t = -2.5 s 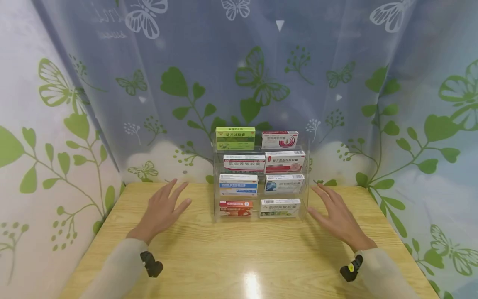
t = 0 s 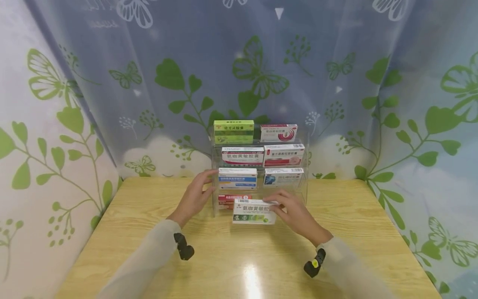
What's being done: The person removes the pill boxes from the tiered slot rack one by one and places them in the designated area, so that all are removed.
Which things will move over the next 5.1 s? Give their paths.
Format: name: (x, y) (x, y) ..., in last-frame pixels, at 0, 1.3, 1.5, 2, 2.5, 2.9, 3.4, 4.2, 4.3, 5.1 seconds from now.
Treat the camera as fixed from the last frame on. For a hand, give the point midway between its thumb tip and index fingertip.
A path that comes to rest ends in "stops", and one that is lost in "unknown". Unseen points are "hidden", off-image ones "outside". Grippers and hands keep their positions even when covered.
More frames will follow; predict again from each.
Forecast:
white and green pill box: (254, 212) (225, 234) stops
red pill box with body picture: (228, 202) (228, 202) (234, 201) (235, 203) (235, 203) (243, 197) (265, 206) (266, 232) stops
right hand: (265, 202) (240, 212) (246, 202) (249, 195) (246, 197) (256, 189) (278, 194) (274, 215) (274, 216) (289, 182)

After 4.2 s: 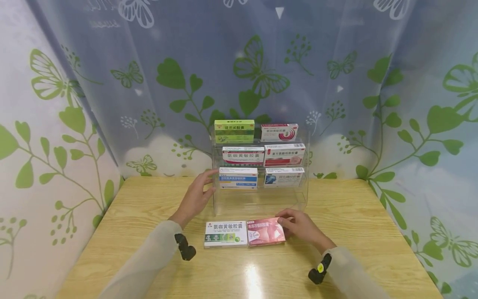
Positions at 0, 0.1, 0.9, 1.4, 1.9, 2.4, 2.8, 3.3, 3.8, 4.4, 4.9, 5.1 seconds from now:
white pill box with blue head picture: (284, 177) (284, 177) (284, 177) (282, 176) (280, 178) (279, 175) (254, 218) (234, 256) (222, 262) stops
right hand: (275, 215) (274, 216) (289, 182) (289, 171) (286, 171) (286, 169) (264, 205) (243, 237) (236, 243) (234, 255) (237, 248) (243, 227)

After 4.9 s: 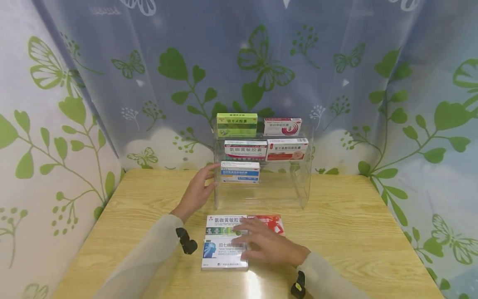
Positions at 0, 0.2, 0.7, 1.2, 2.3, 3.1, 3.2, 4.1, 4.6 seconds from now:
white pill box with blue and orange stripes: (240, 173) (240, 173) (240, 173) (239, 173) (270, 211) (275, 254) (273, 254) stops
right hand: (238, 242) (244, 222) (260, 172) (254, 167) (284, 196) (287, 235) (286, 234) (293, 209) (296, 159)

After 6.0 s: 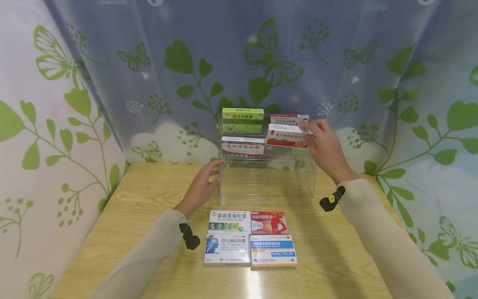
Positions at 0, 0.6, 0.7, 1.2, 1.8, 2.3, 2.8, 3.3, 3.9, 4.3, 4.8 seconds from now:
white pill box with red band: (288, 136) (311, 177) (316, 190) (314, 220) (308, 222) stops
white pill box with crimson and green trim: (243, 147) (243, 147) (243, 147) (243, 147) (243, 147) (243, 147) (243, 147) (243, 147) (243, 148) (247, 147) (276, 135)
right hand: (299, 133) (322, 168) (324, 178) (320, 207) (315, 207) (319, 202) (329, 163) (291, 140) (261, 142) (264, 141) (296, 130)

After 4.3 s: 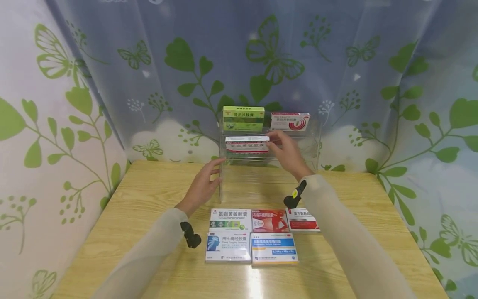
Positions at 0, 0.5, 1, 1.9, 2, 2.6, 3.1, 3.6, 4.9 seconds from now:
white pill box with crimson and green trim: (248, 145) (277, 133) (310, 164) (323, 245) (322, 246) (319, 246) stops
right hand: (265, 140) (297, 128) (329, 156) (335, 226) (333, 227) (327, 228) (328, 231) (334, 198) (296, 120)

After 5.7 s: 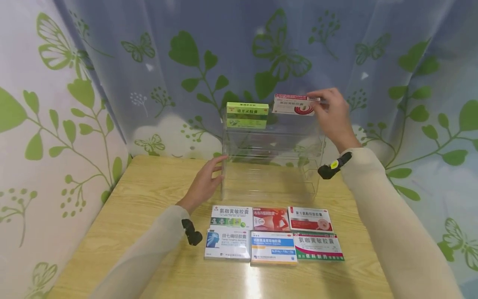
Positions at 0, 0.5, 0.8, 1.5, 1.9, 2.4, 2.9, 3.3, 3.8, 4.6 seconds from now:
white pill box with red swirl: (294, 105) (339, 139) (359, 188) (351, 220) (350, 221) (347, 222) (347, 222) (347, 222) (347, 222) hidden
right hand: (306, 102) (351, 134) (364, 177) (348, 207) (348, 208) (348, 203) (346, 159) (323, 130) (284, 111) (264, 112)

